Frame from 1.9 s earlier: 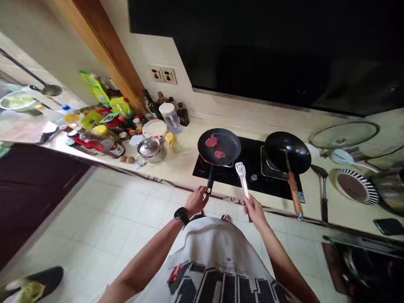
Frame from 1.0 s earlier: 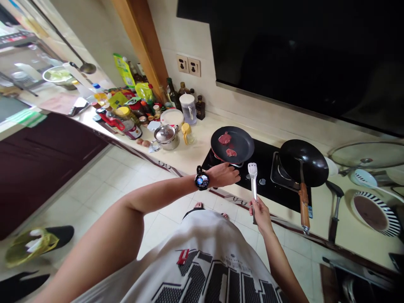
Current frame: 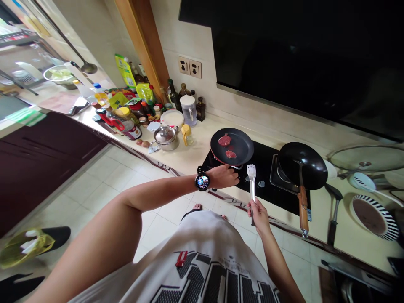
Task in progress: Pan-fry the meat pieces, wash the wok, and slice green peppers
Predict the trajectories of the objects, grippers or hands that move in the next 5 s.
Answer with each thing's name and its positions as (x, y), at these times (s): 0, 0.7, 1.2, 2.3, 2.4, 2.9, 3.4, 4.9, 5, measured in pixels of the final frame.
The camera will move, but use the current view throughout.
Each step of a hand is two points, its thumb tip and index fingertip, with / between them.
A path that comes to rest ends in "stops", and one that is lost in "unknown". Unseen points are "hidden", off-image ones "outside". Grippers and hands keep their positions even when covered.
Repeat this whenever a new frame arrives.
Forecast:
metal tongs: (252, 184) (258, 179) (240, 161) (248, 158) (251, 156) (243, 156) (242, 154) (247, 155) (247, 154)
smaller meat piece: (230, 154) (230, 154) (229, 154) (234, 148) (235, 148) (235, 146) (235, 146) (232, 149) (232, 149)
left hand: (232, 178)/(231, 182) (220, 185)/(221, 182) (218, 187)/(217, 181) stops
right hand: (251, 200)/(248, 201) (256, 192)/(260, 187) (252, 170)/(249, 163) (251, 164)/(253, 166) (253, 163)/(254, 165) (252, 164)/(251, 158) (250, 162)/(250, 155) (247, 161)/(249, 165) (247, 160)/(248, 164)

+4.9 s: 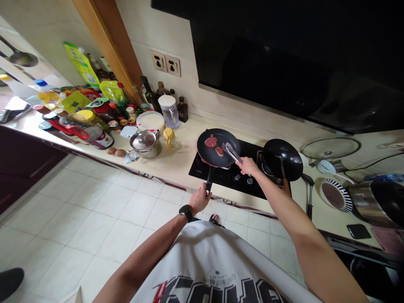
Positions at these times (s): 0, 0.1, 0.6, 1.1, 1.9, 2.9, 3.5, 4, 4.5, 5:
metal tongs: (235, 156) (235, 155) (236, 152) (237, 157) (219, 153) (216, 147) (238, 151) (242, 159) (239, 160) (238, 160)
right hand: (236, 162)/(238, 165) (235, 160)/(237, 164) (237, 157)/(237, 159) (241, 164)/(242, 165) (226, 161)/(225, 152) (221, 154)/(222, 147) (236, 153)/(238, 156) (241, 164)/(243, 166) (239, 164)/(241, 166) (237, 165)/(239, 167)

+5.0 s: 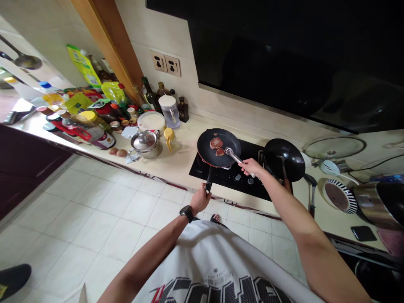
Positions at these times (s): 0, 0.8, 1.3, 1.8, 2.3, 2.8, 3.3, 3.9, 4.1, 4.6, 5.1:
metal tongs: (239, 161) (239, 161) (239, 165) (233, 157) (232, 152) (241, 176) (248, 182) (248, 183) stops
right hand: (237, 165)/(240, 167) (239, 169)/(241, 172) (241, 176)/(241, 178) (234, 165)/(237, 165) (232, 160)/(235, 162) (244, 175)/(238, 177) (251, 187)/(242, 188) (251, 189)/(242, 189) stops

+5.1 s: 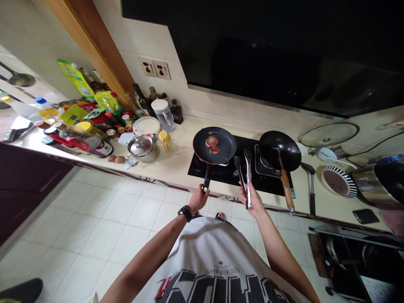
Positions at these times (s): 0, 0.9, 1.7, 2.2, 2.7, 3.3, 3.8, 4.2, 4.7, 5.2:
metal tongs: (246, 178) (246, 176) (221, 151) (221, 152) (224, 148) (218, 144) (219, 139) (224, 138) (230, 143) (231, 141)
larger meat piece: (211, 141) (211, 141) (211, 141) (211, 141) (211, 141) (212, 136) (212, 135) (216, 135) (221, 139) (222, 140)
right hand: (249, 182)/(241, 183) (249, 182)/(241, 183) (220, 155)/(227, 155) (222, 157)/(230, 156) (224, 156)/(233, 158) (219, 150)/(225, 148) (219, 145)/(224, 145) (225, 144)/(231, 146) (231, 149)/(238, 151) (230, 146)/(237, 149)

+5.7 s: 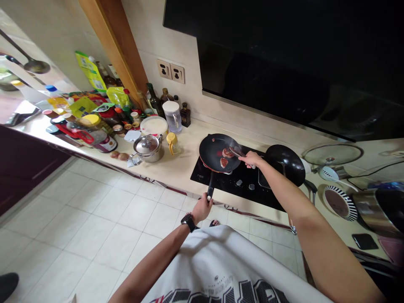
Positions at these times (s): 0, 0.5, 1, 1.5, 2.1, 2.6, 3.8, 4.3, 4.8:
metal tongs: (239, 154) (229, 156) (220, 157) (222, 158) (224, 160) (233, 163) (229, 149) (228, 146) (240, 160)
larger meat piece: (227, 152) (212, 154) (206, 155) (207, 158) (211, 163) (218, 165) (214, 144) stops
right hand: (237, 159)/(244, 163) (229, 161)/(235, 164) (219, 163)/(228, 161) (223, 165)/(231, 162) (227, 166)/(234, 164) (237, 170)/(242, 167) (231, 157)/(237, 155) (231, 152)/(237, 151) (245, 167)/(248, 163)

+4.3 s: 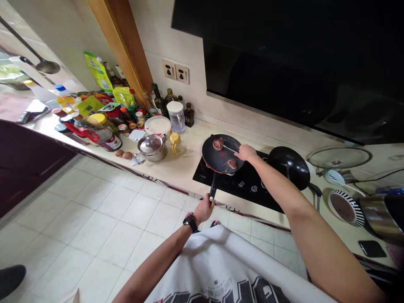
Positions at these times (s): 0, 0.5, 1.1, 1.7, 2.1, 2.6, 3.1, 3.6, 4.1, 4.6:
metal tongs: (232, 147) (244, 161) (240, 158) (236, 157) (237, 155) (224, 142) (229, 144) (228, 151) (232, 154) (236, 156)
larger meat piece: (218, 144) (218, 144) (218, 144) (218, 144) (218, 144) (216, 144) (218, 145) (218, 148) (220, 152) (225, 153)
smaller meat piece: (232, 164) (232, 164) (227, 158) (223, 158) (219, 158) stops
right hand: (235, 154)/(240, 152) (248, 169)/(252, 165) (250, 166)/(250, 155) (245, 164)/(246, 155) (243, 163)/(249, 160) (225, 147)/(231, 149) (231, 149)/(238, 151) (232, 154)/(236, 153) (237, 158)/(241, 156) (240, 162)/(244, 160)

